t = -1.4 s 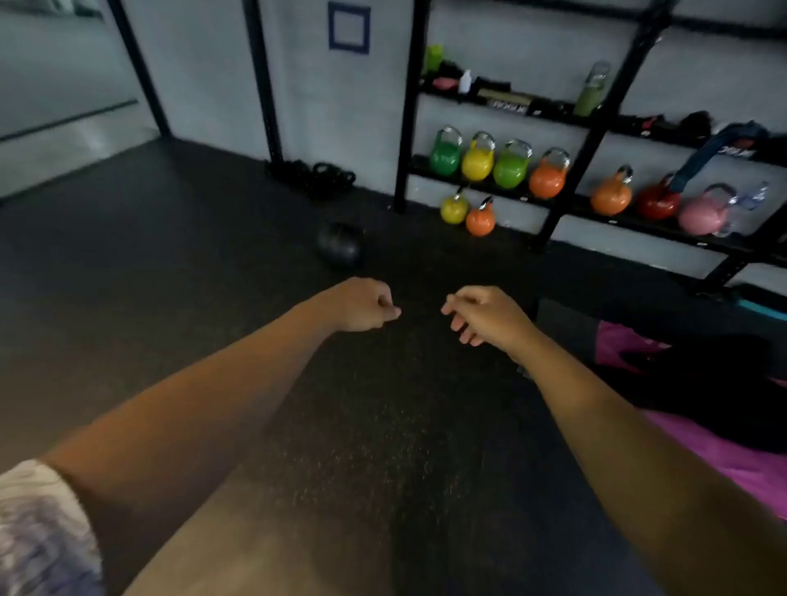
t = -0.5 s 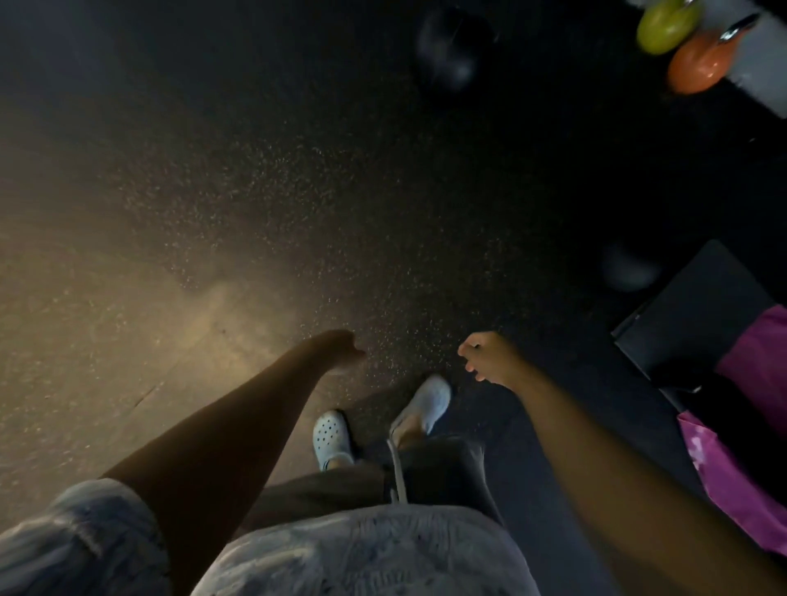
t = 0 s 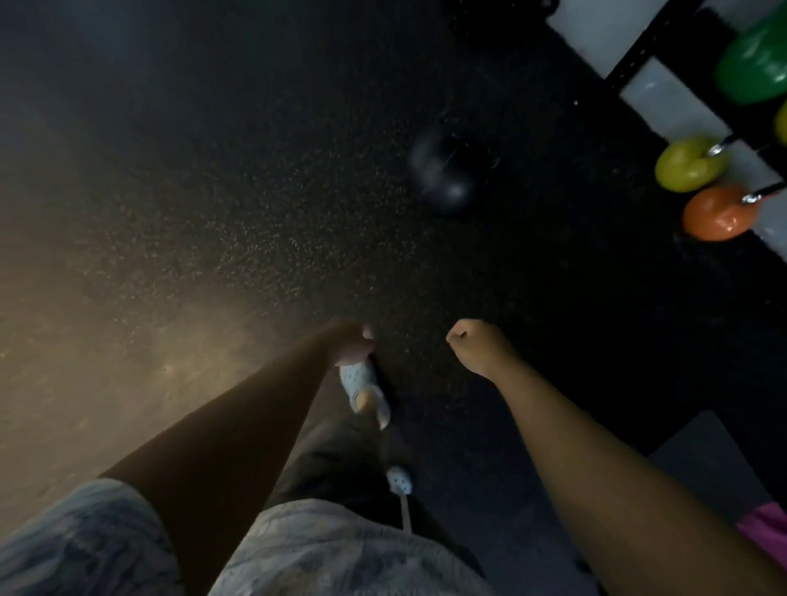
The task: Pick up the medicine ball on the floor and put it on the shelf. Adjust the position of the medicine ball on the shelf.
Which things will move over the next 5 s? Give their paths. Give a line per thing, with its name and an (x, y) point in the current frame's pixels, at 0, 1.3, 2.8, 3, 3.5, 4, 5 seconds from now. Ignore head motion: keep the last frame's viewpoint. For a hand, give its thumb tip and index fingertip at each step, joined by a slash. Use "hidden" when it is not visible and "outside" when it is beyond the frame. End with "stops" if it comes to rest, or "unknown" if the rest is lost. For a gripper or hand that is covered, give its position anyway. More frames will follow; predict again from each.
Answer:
black 2KG medicine ball with purple tab: (450, 170) (442, 184) outside hidden hidden hidden hidden
left hand: (365, 345)/(364, 342) (420, 131)/(405, 158) unknown
right hand: (453, 334)/(448, 338) (463, 119)/(472, 136) unknown

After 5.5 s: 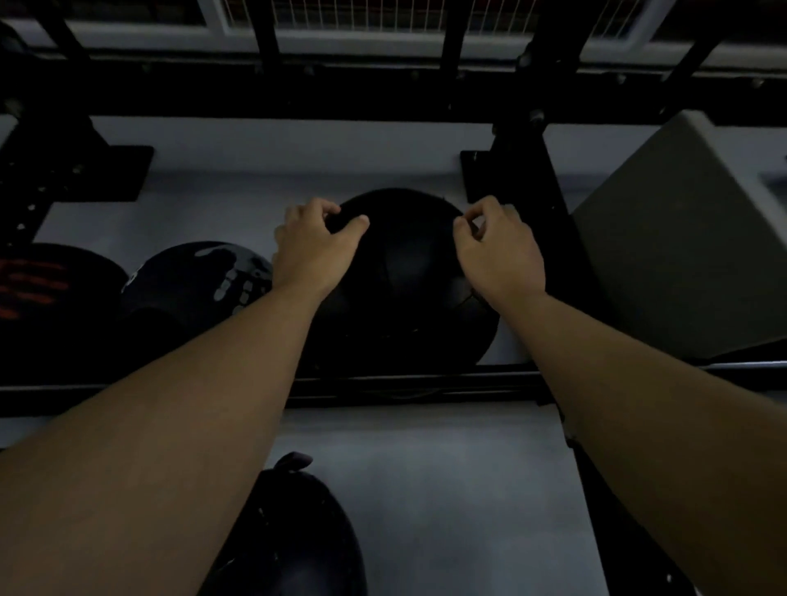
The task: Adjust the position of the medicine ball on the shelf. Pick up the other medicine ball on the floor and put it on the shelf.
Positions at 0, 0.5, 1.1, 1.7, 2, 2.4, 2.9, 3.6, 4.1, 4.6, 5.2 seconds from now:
large black stitched medicine ball: (400, 285) (403, 288) (401, 287) (422, 253) (467, 307) (549, 505) (526, 591) (515, 592) outside outside outside
left hand: (363, 214)/(341, 216) (347, 220)/(301, 239) (346, 232)/(310, 241) (267, 190)/(306, 207) (243, 200)/(296, 242) (295, 397)/(346, 407) (381, 489)/(383, 490) (418, 477)/(414, 454) (479, 559)/(462, 495) unknown
right hand: (461, 220)/(466, 223) (466, 219)/(477, 244) (485, 232)/(470, 254) (578, 187)/(539, 210) (710, 236)/(629, 263) outside/(739, 398) (685, 524)/(649, 501) (580, 484)/(568, 452) (589, 548)/(591, 515) unknown

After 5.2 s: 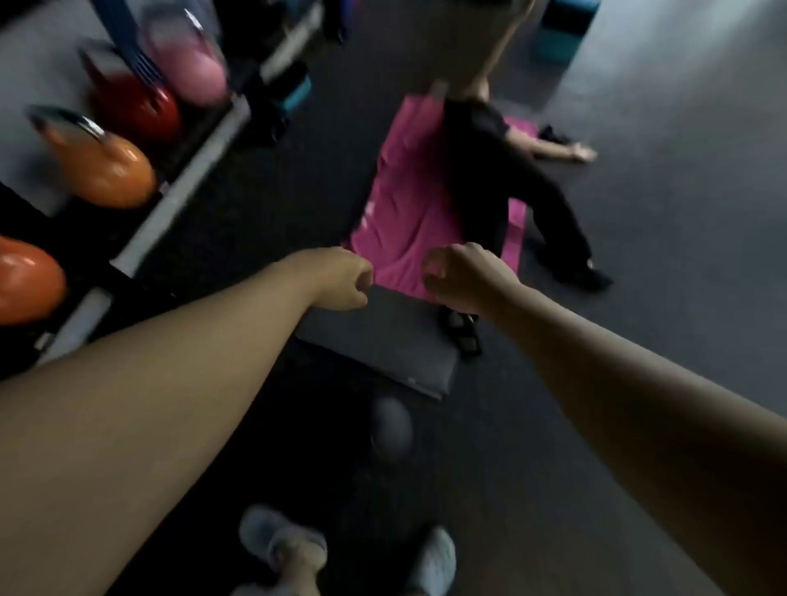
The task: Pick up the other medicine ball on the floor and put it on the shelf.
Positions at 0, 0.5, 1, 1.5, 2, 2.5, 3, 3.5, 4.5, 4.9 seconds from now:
small black rubber medicine ball: (373, 426) (373, 426) (373, 422) (370, 408) (293, 280) hidden hidden hidden hidden hidden
left hand: (366, 313)/(368, 299) (374, 410)/(360, 396) (356, 393)/(351, 402) (345, 382)/(357, 397) (219, 233)/(260, 239) unknown
right hand: (432, 289)/(426, 288) (406, 419)/(413, 413) (400, 402)/(402, 409) (400, 385)/(401, 392) (338, 212)/(337, 219) unknown

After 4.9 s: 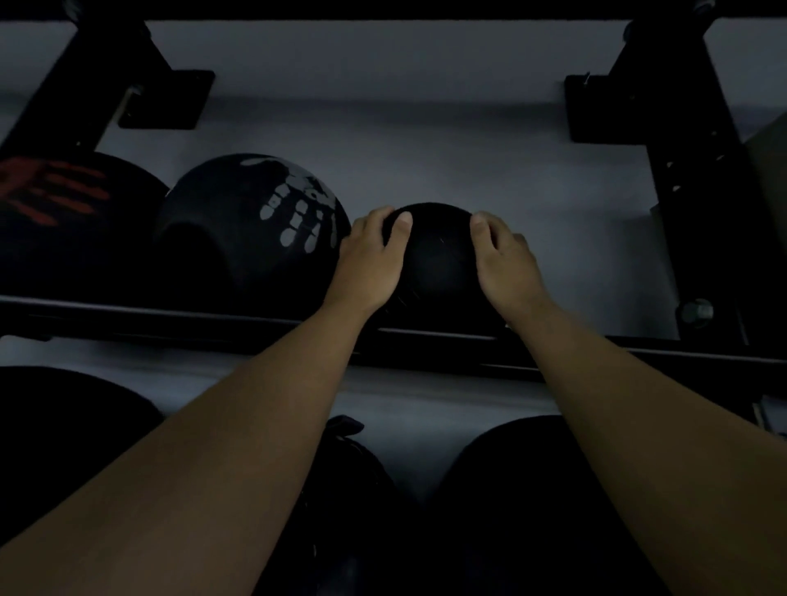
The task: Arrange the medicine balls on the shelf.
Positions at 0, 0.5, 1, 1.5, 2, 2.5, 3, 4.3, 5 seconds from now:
black 2KG medicine ball with purple tab: (344, 516) (344, 516) (344, 516) (344, 516) (344, 516) (344, 516) (344, 516) (271, 594) outside
large black stitched medicine ball: (541, 516) (541, 516) outside outside outside outside outside outside outside
left hand: (406, 213)/(395, 207) (463, 366)/(420, 283) (524, 484)/(467, 450) (492, 456)/(466, 469) (521, 499)/(453, 483) (528, 478)/(457, 478) (527, 481)/(465, 455) (192, 477)/(191, 457) (203, 489)/(211, 446)
right hand: (479, 215)/(474, 211) (512, 382)/(503, 319) (668, 508)/(668, 438) (731, 553)/(742, 475) (767, 526)/(718, 453) (719, 476)/(685, 434) (713, 490)/(686, 440) (258, 485)/(313, 437) (221, 533)/(304, 454)

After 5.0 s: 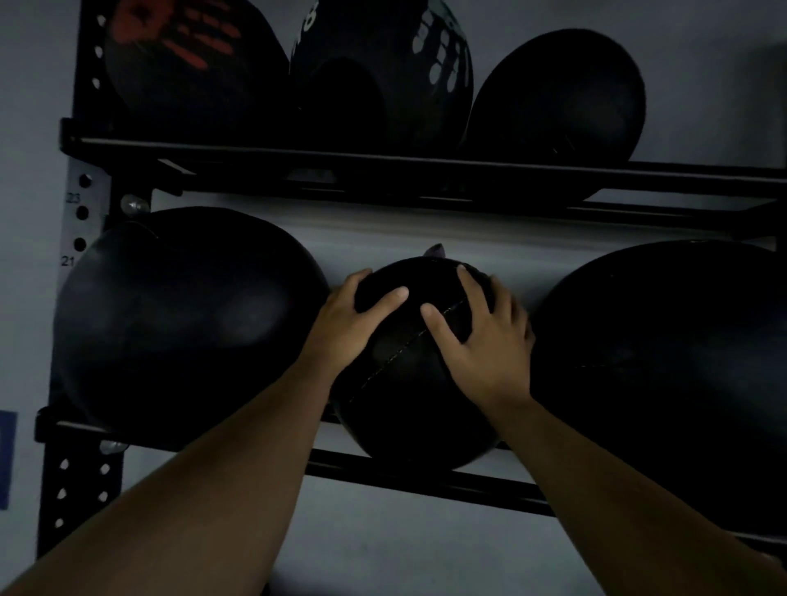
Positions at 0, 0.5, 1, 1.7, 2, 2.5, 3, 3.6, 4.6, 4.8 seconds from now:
large black medicine ball with yellow tag: (191, 326) (191, 326) (191, 326) (191, 326) (191, 326) (180, 328) (173, 324) (180, 324) (252, 226) (252, 226)
left hand: (407, 285)/(375, 269) (386, 271)/(352, 272) (419, 252)/(388, 261) (410, 271)/(400, 255) (396, 272)/(387, 255) (141, 207)/(132, 195) (105, 222)/(121, 223) (132, 219)/(130, 214) (577, 42)/(556, 16) (580, 43)/(567, 21)
right hand: (429, 310)/(459, 270) (421, 266)/(435, 255) (428, 256)/(436, 249) (474, 281)/(477, 265) (467, 284)/(470, 269) (181, 223)/(239, 207) (181, 215)/(252, 208) (204, 224)/(262, 220) (639, 20)/(639, 42) (622, 26)/(624, 41)

